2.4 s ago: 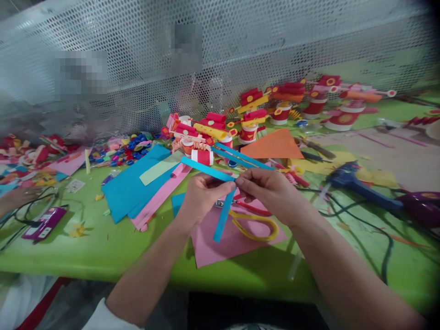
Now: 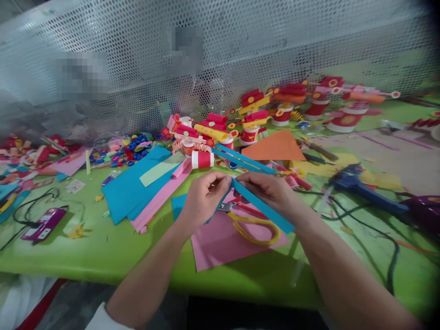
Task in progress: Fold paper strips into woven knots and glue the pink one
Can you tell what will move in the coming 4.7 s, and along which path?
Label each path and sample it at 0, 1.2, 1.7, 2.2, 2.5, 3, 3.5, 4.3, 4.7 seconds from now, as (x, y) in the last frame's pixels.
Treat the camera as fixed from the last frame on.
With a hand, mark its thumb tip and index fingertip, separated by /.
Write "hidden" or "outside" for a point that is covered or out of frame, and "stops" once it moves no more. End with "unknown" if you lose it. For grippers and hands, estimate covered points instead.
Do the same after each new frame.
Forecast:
blue paper strips woven knot: (235, 184) (233, 187) (232, 184) (231, 194) (231, 198) (225, 178) (234, 180) (226, 171) (240, 170)
left hand: (232, 179)/(233, 185) (236, 180)/(235, 188) (232, 178)/(234, 183) (236, 181)/(237, 191) (235, 189)/(238, 178) (222, 172)/(220, 164) (231, 179)/(233, 173) (224, 173)/(221, 172) (228, 200)/(223, 187)
right hand: (238, 183)/(238, 193) (236, 186)/(237, 196) (236, 185)/(233, 188) (237, 185)/(238, 190) (238, 193)/(238, 198) (251, 178)/(261, 189) (233, 182)/(238, 191) (229, 182)/(233, 183) (238, 177)/(244, 188)

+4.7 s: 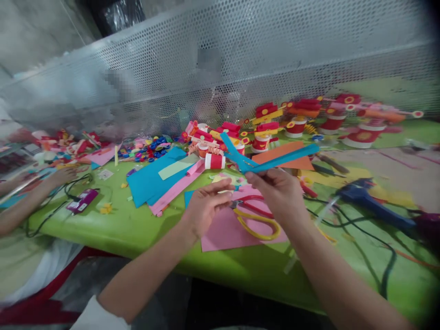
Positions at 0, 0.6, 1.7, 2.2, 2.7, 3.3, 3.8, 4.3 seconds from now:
blue paper strips woven knot: (247, 169) (251, 168) (244, 177) (243, 180) (243, 175) (240, 179) (231, 175) (237, 178)
left hand: (235, 191)/(232, 181) (217, 203)/(220, 206) (220, 209)/(214, 206) (242, 182)/(239, 184) (240, 177)/(238, 180) (238, 182)/(237, 180) (232, 176)/(231, 180) (237, 181)/(236, 181)
right hand: (245, 174)/(250, 184) (249, 173)/(254, 183) (241, 180)/(245, 187) (240, 182)/(247, 192) (240, 181)/(242, 186) (241, 182)/(240, 189) (246, 174)/(265, 191) (240, 182)/(241, 183)

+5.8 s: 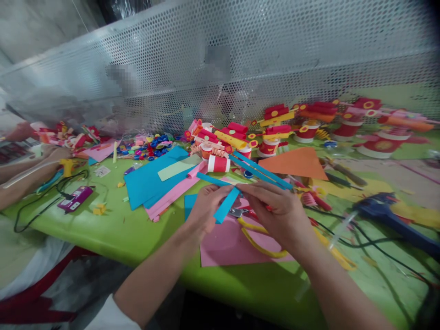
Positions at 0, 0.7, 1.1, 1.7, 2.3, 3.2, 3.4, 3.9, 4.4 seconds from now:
blue paper strips woven knot: (234, 191) (241, 190) (242, 191) (242, 192) (243, 193) (240, 191) (240, 191) (243, 197) (246, 198)
left hand: (236, 183)/(239, 190) (244, 190)/(243, 183) (245, 190)/(245, 184) (246, 191)/(247, 188) (248, 195)/(248, 191) (244, 193)/(243, 188) (245, 194)/(245, 190) (243, 194)/(240, 192) (245, 193)/(243, 193)
right hand: (248, 194)/(236, 187) (247, 192)/(243, 187) (247, 191)/(246, 191) (245, 193)/(249, 200) (244, 192)/(248, 198) (243, 191)/(245, 197) (243, 190)/(245, 198) (246, 193)/(255, 207) (244, 197)/(250, 205)

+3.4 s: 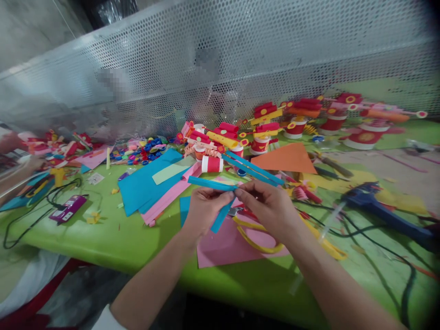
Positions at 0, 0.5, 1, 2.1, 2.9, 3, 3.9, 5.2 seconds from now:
blue paper strips woven knot: (232, 190) (235, 195) (238, 197) (236, 189) (238, 188) (238, 190) (223, 182) (232, 187)
left hand: (237, 193)/(236, 188) (234, 193)/(232, 191) (236, 191)/(235, 192) (231, 186)/(231, 185) (234, 189)/(232, 188) (235, 191)/(233, 188) (222, 179)/(219, 181) (230, 188)/(230, 187)
right hand: (235, 189)/(237, 197) (237, 191)/(247, 204) (235, 196)/(242, 203) (233, 190)/(234, 193) (236, 190)/(238, 193) (236, 193)/(237, 195) (225, 193)/(233, 190) (230, 192)/(234, 195)

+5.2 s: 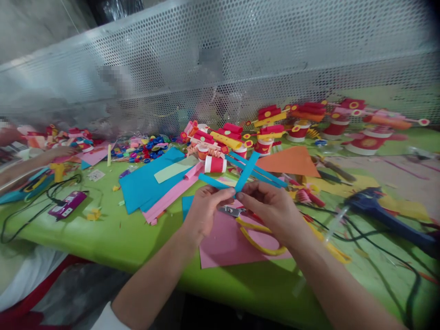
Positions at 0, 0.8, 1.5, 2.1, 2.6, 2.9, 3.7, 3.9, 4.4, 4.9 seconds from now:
blue paper strips woven knot: (238, 188) (234, 188) (228, 193) (233, 192) (233, 191) (233, 189) (237, 190) (237, 190) (248, 182) (239, 184)
left hand: (236, 189)/(236, 188) (234, 187)/(234, 189) (233, 185)/(232, 188) (241, 191)/(242, 193) (244, 195)/(243, 190) (244, 198)/(243, 194) (241, 194)/(235, 187) (239, 193)/(233, 187) (240, 186)/(250, 184) (239, 189)/(238, 183)
right hand: (235, 193)/(239, 196) (238, 193)/(236, 190) (243, 194)/(232, 189) (239, 190)/(240, 199) (239, 191)/(241, 197) (238, 191)/(243, 199) (240, 189)/(249, 203) (238, 189)/(247, 202) (252, 181)/(251, 189) (240, 186)/(241, 192)

